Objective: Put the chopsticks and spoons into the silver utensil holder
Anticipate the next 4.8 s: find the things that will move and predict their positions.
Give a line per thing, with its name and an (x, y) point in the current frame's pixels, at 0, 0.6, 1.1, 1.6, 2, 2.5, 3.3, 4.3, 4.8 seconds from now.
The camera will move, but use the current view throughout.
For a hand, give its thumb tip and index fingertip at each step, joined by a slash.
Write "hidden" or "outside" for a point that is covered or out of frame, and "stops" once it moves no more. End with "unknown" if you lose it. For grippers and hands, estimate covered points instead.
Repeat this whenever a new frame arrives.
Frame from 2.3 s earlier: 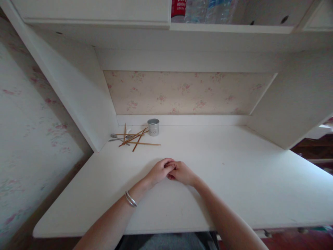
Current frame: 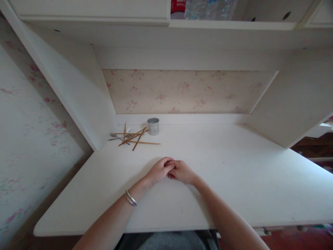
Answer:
wooden chopstick: (125, 133) (125, 133) (125, 133) (125, 133) (125, 133) (125, 133) (134, 128) (129, 149) (130, 145)
wooden chopstick: (127, 134) (127, 134) (127, 134) (127, 134) (127, 134) (127, 134) hidden (133, 156) (130, 155)
wooden chopstick: (136, 136) (136, 136) (136, 136) (136, 136) (136, 136) (136, 136) hidden (134, 155) (129, 153)
wooden chopstick: (132, 138) (132, 138) (132, 138) (132, 138) (132, 138) (132, 138) hidden (123, 163) (119, 160)
wooden chopstick: (139, 139) (139, 139) (139, 139) (139, 139) (139, 139) (139, 139) (139, 139) (136, 157) (135, 154)
wooden chopstick: (144, 143) (144, 143) (144, 143) (144, 143) (144, 143) (144, 143) (144, 143) (134, 188) (134, 187)
white ceramic spoon: (129, 131) (129, 131) (129, 131) (129, 131) (129, 131) (129, 131) hidden hidden (135, 147)
large metal spoon: (121, 138) (121, 138) (121, 138) (121, 138) (121, 138) (121, 138) (121, 138) (118, 152) (115, 151)
small metal spoon: (118, 138) (118, 138) (118, 138) (118, 138) (118, 138) (118, 138) (118, 138) (121, 151) (116, 147)
left hand: (175, 165)/(176, 163) (175, 165)/(176, 162) (175, 165)/(176, 163) (175, 165)/(176, 163) (174, 165)/(176, 162) (159, 147)/(160, 143) (146, 131)/(141, 131) (144, 155)/(142, 151) (136, 150)/(137, 151)
right hand: (170, 172)/(169, 176) (171, 172)/(169, 175) (171, 173)/(169, 175) (171, 173)/(169, 175) (171, 172)/(169, 175) (167, 170)/(165, 173) (164, 166)/(163, 169) (155, 137)/(157, 128) (163, 127)/(162, 127)

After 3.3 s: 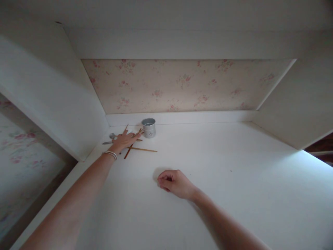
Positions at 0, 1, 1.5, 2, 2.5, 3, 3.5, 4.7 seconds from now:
silver utensil holder: (149, 128) (149, 131) (156, 130) (172, 172) stops
wooden chopstick: (124, 133) (116, 163) (116, 159) (111, 174) (111, 174) (111, 174) (117, 166) (170, 151)
wooden chopstick: hidden (117, 179) (108, 187) (110, 203) stops
wooden chopstick: hidden (118, 178) (107, 182) (106, 203) stops
wooden chopstick: (132, 144) (127, 171) (125, 170) (121, 182) stops
wooden chopstick: (140, 149) (124, 211) (122, 212) stops
large metal spoon: (111, 142) (104, 165) (99, 166) (106, 168) stops
small metal spoon: (114, 138) (110, 162) (106, 162) (106, 180) stops
left hand: (139, 136)/(134, 135) (135, 169)/(134, 162) (124, 166)/(126, 164) (159, 192)/(160, 196) (160, 194)/(161, 197) (131, 167)/(133, 167) (124, 162)/(120, 166) (172, 147)/(171, 147)
right hand: (160, 183)/(159, 187) (150, 145)/(152, 133) (159, 133)/(158, 132) (178, 182)/(175, 175) (183, 182)/(184, 166) (191, 175)/(188, 166) (190, 176)/(188, 166) (189, 178)/(185, 167)

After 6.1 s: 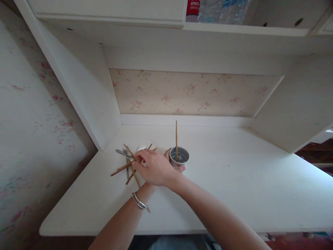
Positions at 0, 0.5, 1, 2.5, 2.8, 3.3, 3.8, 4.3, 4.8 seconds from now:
wooden chopstick: (133, 157) (133, 156) (179, 133) (184, 142) (182, 143) (183, 144) (182, 144) (184, 145) (184, 145)
wooden chopstick: (133, 162) (133, 162) (133, 162) (133, 162) (133, 162) (133, 162) (133, 162) (133, 162) (144, 157)
right hand: (139, 163)/(138, 160) (139, 162)/(136, 157) (176, 141)/(171, 142) (184, 146)/(181, 148) (183, 147)/(180, 150) (184, 146)/(180, 150) (183, 146)/(181, 152) (188, 162)/(184, 145) (183, 172)/(181, 153)

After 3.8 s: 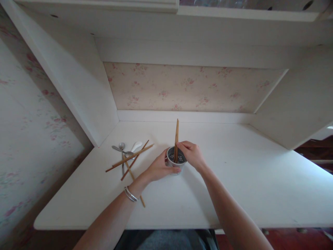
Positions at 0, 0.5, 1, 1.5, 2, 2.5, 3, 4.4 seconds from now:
wooden chopstick: (133, 156) (133, 156) (138, 154) (139, 153) (153, 122) (177, 132) (179, 141) (178, 142)
left hand: (181, 172)/(178, 150) (180, 171)/(180, 153) (151, 148)/(151, 147) (142, 153)/(140, 154) (158, 119)/(156, 118) (182, 124)/(179, 128) (182, 140)/(181, 145) unknown
right hand: (178, 142)/(176, 149) (181, 159)/(179, 142) (177, 169)/(175, 149) (177, 169)/(175, 150) (177, 169)/(175, 149) (177, 169)/(176, 148) (177, 169)/(176, 146) (139, 159)/(139, 155)

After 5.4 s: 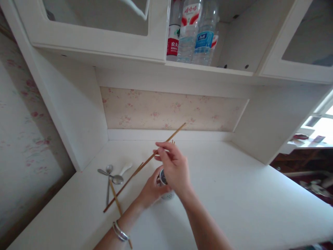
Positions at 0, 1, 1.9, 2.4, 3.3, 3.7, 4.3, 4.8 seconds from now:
wooden chopstick: (155, 153) (174, 163) (173, 166) stops
wooden chopstick: (124, 187) (124, 187) (124, 187) (125, 185) (131, 184) (135, 176) (133, 165) (137, 147)
right hand: (161, 149)/(159, 146) (174, 162)/(171, 165) (166, 199)/(165, 172) (164, 197)/(165, 174) (164, 196)/(165, 174) (165, 197)/(165, 174) (165, 198)/(164, 175) (164, 201)/(164, 176)

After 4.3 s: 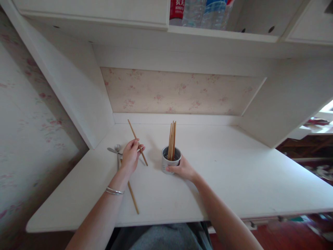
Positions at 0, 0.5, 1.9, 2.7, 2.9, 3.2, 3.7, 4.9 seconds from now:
wooden chopstick: (138, 143) (141, 126) (167, 141) stops
wooden chopstick: (130, 186) (130, 186) (130, 186) (130, 186) (130, 186) (130, 186) (130, 186) (134, 179)
left hand: (139, 140)/(140, 140) (141, 127)/(143, 126) (167, 146)/(168, 147) (167, 147)/(170, 144) (167, 147)/(170, 144) (171, 151)/(172, 142) (175, 170)/(171, 142) (177, 165)/(169, 144)
right hand: (166, 170)/(167, 152) (166, 173)/(166, 153) (166, 172)/(168, 150) (165, 172)/(167, 150) (165, 172)/(167, 150) (165, 172)/(167, 150) (169, 175)/(171, 148) (125, 174)/(128, 172)

